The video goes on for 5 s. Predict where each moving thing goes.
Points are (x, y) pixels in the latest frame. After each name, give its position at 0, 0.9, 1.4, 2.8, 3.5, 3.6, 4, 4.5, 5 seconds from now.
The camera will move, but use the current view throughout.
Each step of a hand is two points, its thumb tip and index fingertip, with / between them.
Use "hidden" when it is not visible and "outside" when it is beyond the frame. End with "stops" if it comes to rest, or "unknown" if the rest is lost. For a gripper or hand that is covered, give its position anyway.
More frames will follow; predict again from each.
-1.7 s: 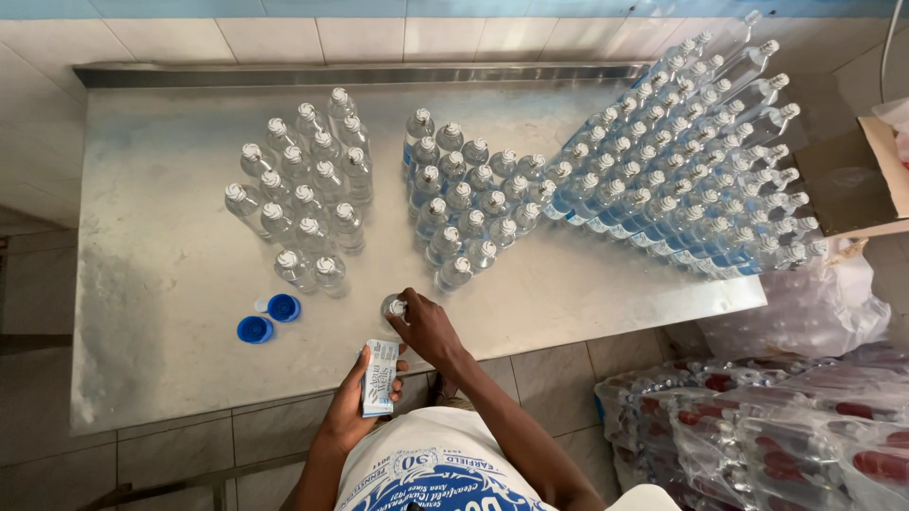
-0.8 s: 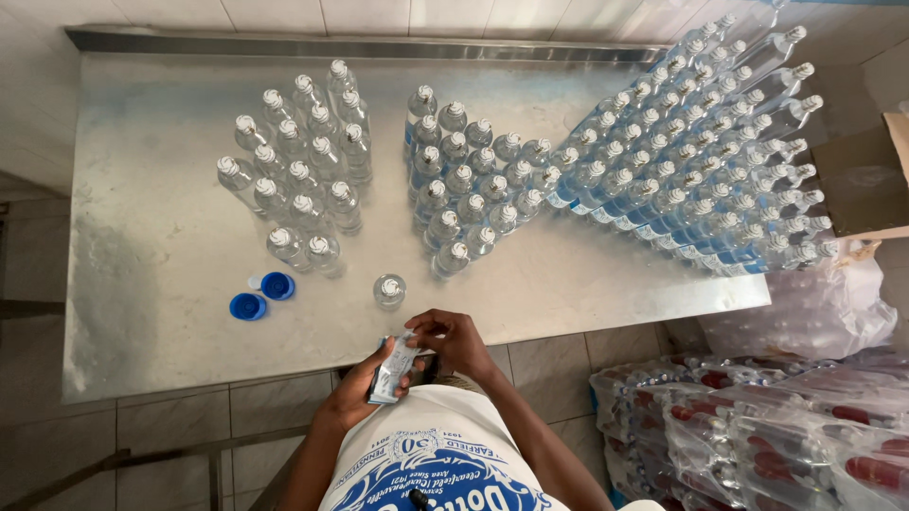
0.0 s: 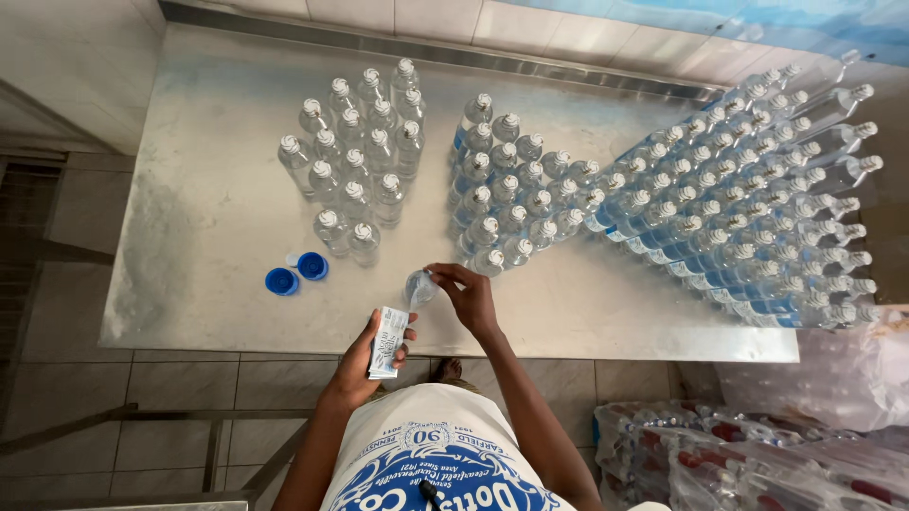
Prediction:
stack of bottle labels: (388, 343) (368, 356) (360, 359) (341, 347) stops
clear water bottle with white cap: (420, 288) (419, 288) (422, 287) (435, 129) (445, 106) stops
left hand: (376, 311)/(413, 318) (354, 326)/(393, 329) (342, 329)/(384, 332) (324, 320)/(364, 317) stops
right hand: (430, 277)/(428, 265) (411, 306)/(434, 253) (410, 308)/(434, 257) (438, 114)/(445, 106) (449, 92)/(450, 74) (449, 94)/(449, 76) (451, 95)/(449, 78) stops

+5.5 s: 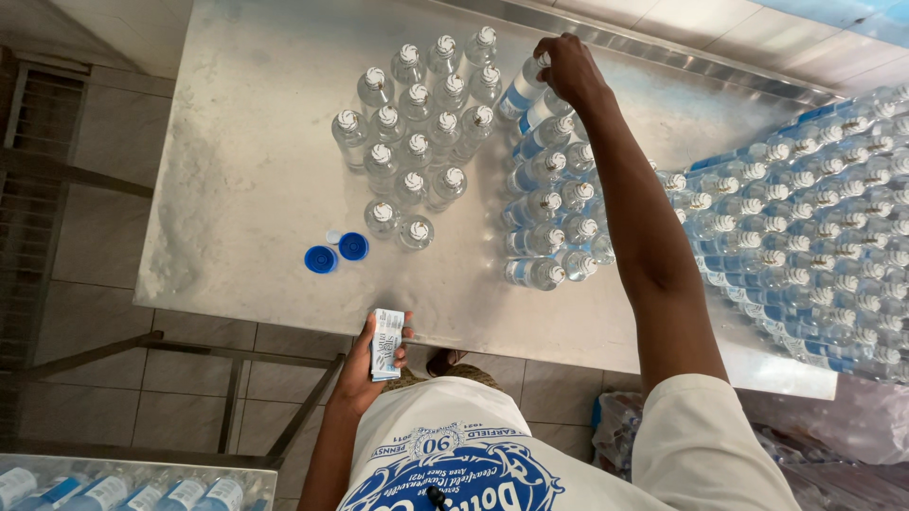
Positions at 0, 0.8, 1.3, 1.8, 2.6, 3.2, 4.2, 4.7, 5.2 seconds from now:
stack of bottle labels: (386, 343) (391, 340) (427, 339) (450, 345) (434, 340) (422, 340) (404, 350) stops
clear water bottle with white cap: (474, 131) (473, 134) (471, 258) (483, 267) (483, 267) (482, 267) (473, 261) stops
left hand: (373, 316)/(410, 313) (377, 310)/(416, 311) (419, 306)/(458, 315) (449, 315)/(477, 328) (425, 304)/(463, 312) (411, 306)/(451, 314) (391, 318)/(432, 322) (385, 324)/(427, 328) (388, 317)/(428, 321)
right hand: (539, 78)/(536, 55) (472, 135)/(478, 119) (472, 258)/(480, 241) (465, 334)/(469, 303) (498, 254)/(500, 242) (476, 283)/(505, 252) (459, 276)/(499, 230) (455, 274)/(490, 229) (469, 264)/(481, 242)

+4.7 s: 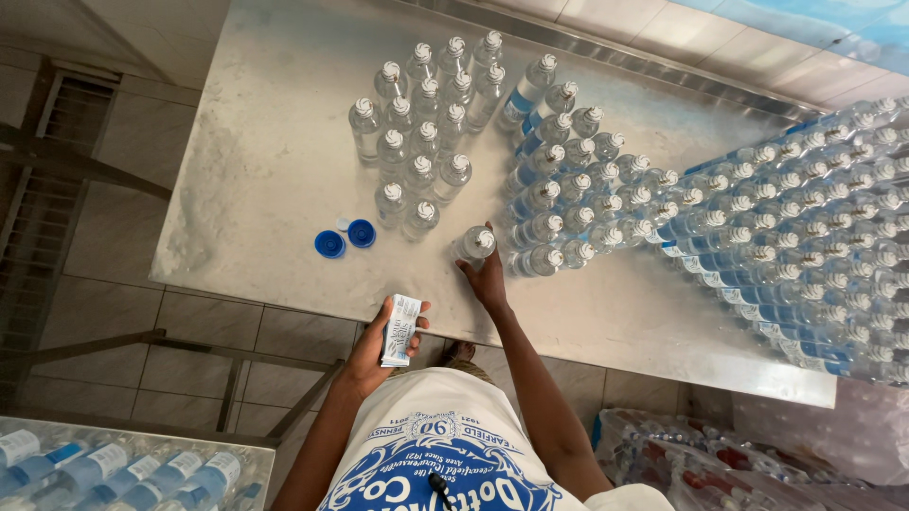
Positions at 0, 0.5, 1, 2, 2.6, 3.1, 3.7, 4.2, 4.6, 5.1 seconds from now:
stack of bottle labels: (401, 331) (402, 326) (389, 323) (393, 329) (436, 329) (447, 330) (448, 336) (428, 324) (423, 322) (414, 329)
clear water bottle with white cap: (474, 246) (472, 244) (506, 148) (524, 111) stops
clear water bottle with white cap: (484, 97) (484, 97) (484, 97) (483, 102) (474, 261) stops
left hand: (387, 298)/(428, 307) (391, 292)/(429, 301) (376, 293)/(417, 295) (379, 298)/(419, 300) (430, 295)/(465, 310) (444, 296)/(478, 312) (446, 299)/(477, 316) (421, 289)/(456, 302) (414, 288)/(450, 300) (401, 296)/(440, 303)
right hand: (456, 262)/(491, 219) (470, 247)/(482, 227) (511, 134)/(518, 119) (485, 100)/(490, 77) (472, 264)/(482, 252) (477, 286)/(483, 270) (481, 299)/(478, 283) (493, 266)/(490, 253) (467, 278)/(494, 234) (455, 282)/(483, 239)

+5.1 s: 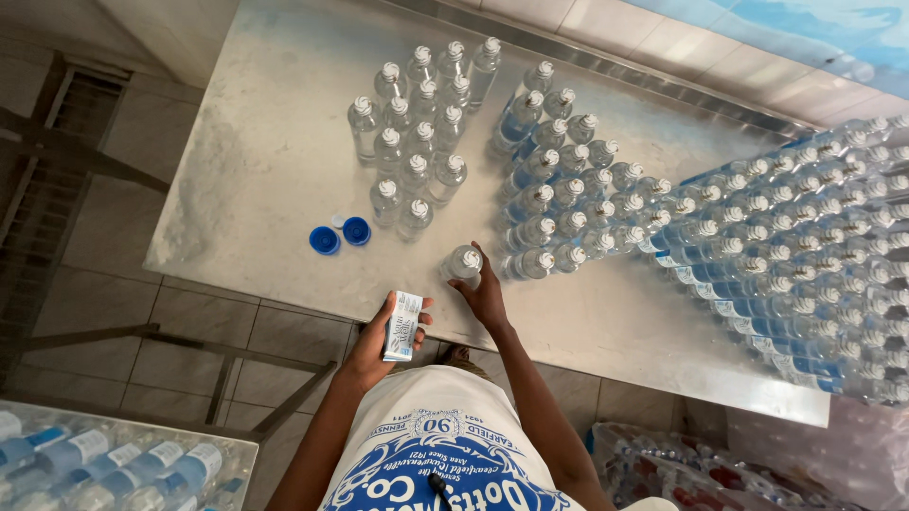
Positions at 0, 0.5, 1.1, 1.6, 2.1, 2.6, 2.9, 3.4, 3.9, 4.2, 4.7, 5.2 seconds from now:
stack of bottle labels: (403, 326) (395, 330) (391, 321) (381, 319) (377, 322) (394, 327) (415, 326) (438, 333) (438, 327) (433, 322) (415, 313) (414, 316)
clear water bottle with white cap: (462, 264) (462, 264) (469, 251) (504, 150) (502, 143) (514, 145) stops
clear water bottle with white cap: (447, 177) (447, 177) (447, 177) (447, 177) (447, 177) (464, 222) (462, 266) stops
left hand: (392, 292)/(431, 302) (382, 296)/(423, 305) (379, 288)/(420, 297) (367, 288)/(409, 290) (363, 292)/(405, 294) (382, 293)/(421, 300) (409, 294)/(445, 306) (438, 300)/(469, 316) (434, 292)/(465, 308) (435, 286)/(464, 301) (413, 279)/(443, 291) (413, 282)/(443, 294)
right hand: (447, 283)/(477, 241) (442, 280)/(468, 249) (470, 251)/(474, 232) (509, 143)/(515, 130) (508, 138)/(509, 122) (462, 219)/(476, 208) (458, 271)/(469, 255) (455, 316)/(459, 285) (471, 290)/(467, 269) (461, 292)/(459, 260) (481, 268)/(482, 239) (462, 280)/(482, 240)

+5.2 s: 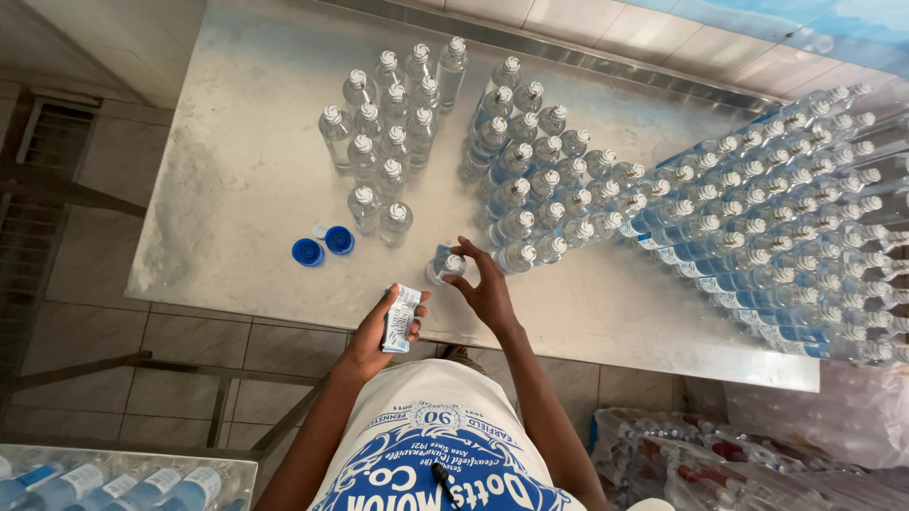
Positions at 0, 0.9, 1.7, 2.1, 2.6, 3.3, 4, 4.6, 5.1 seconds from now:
stack of bottle labels: (401, 318) (389, 337) (387, 334) (377, 327) (378, 325) (373, 325) (421, 337) (428, 349) (418, 329)
clear water bottle with white cap: (447, 265) (448, 268) (455, 236) (475, 180) (472, 173) (482, 169) stops
clear water bottle with white cap: (395, 223) (395, 223) (395, 223) (395, 223) (395, 223) (401, 234) (461, 282) stops
left hand: (396, 285)/(428, 295) (380, 306)/(413, 311) (378, 301)/(413, 307) (365, 296)/(403, 300) (366, 293)/(403, 298) (362, 293)/(399, 298) (422, 303)/(452, 324) (432, 310)/(456, 334) (412, 295)/(443, 309)
right hand: (444, 278)/(461, 237) (434, 286)/(454, 247) (462, 229)/(467, 209) (478, 167)/(489, 153) (460, 186)/(475, 154) (395, 239)/(405, 224) (460, 294)/(465, 277) (445, 328)/(447, 303) (472, 285)/(467, 267)

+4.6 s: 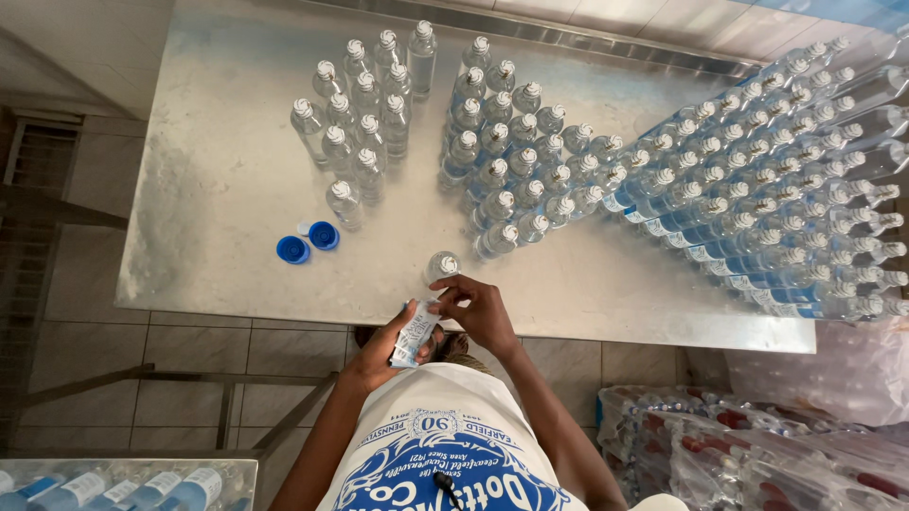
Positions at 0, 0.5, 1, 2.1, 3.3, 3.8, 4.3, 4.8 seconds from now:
stack of bottle labels: (415, 334) (405, 316) (398, 308) (380, 311) (368, 311) (354, 314) (364, 316) (406, 315)
clear water bottle with white cap: (443, 268) (443, 268) (447, 267) (445, 270) (451, 186) stops
clear water bottle with white cap: (344, 204) (344, 204) (344, 204) (344, 204) (344, 204) (344, 204) (405, 238) (427, 263)
left hand: (416, 295)/(442, 317) (396, 282)/(429, 295) (390, 276)/(426, 285) (368, 280)/(406, 286) (356, 278)/(396, 283) (338, 281)/(380, 285) (351, 283)/(392, 289) (404, 281)/(438, 296)
right hand: (430, 312)/(431, 287) (454, 267)/(448, 250) (455, 287)/(458, 245) (430, 290)/(454, 244) (453, 176)/(469, 166) (326, 219)/(342, 175) (392, 252)/(416, 224) (428, 287)/(437, 245)

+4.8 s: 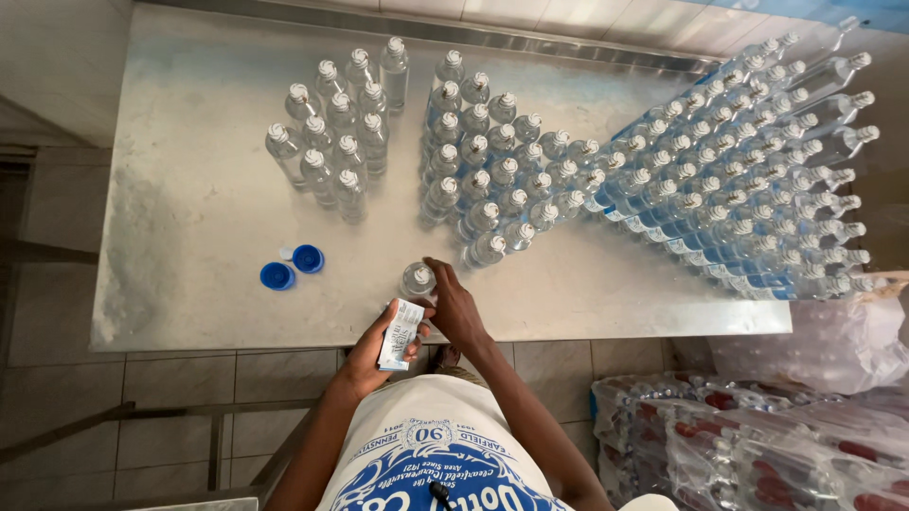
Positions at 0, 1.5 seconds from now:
stack of bottle labels: (401, 335) (376, 333)
left hand: (396, 301)/(431, 312) (362, 301)/(401, 304)
right hand: (420, 304)/(426, 262) (431, 277)/(426, 263)

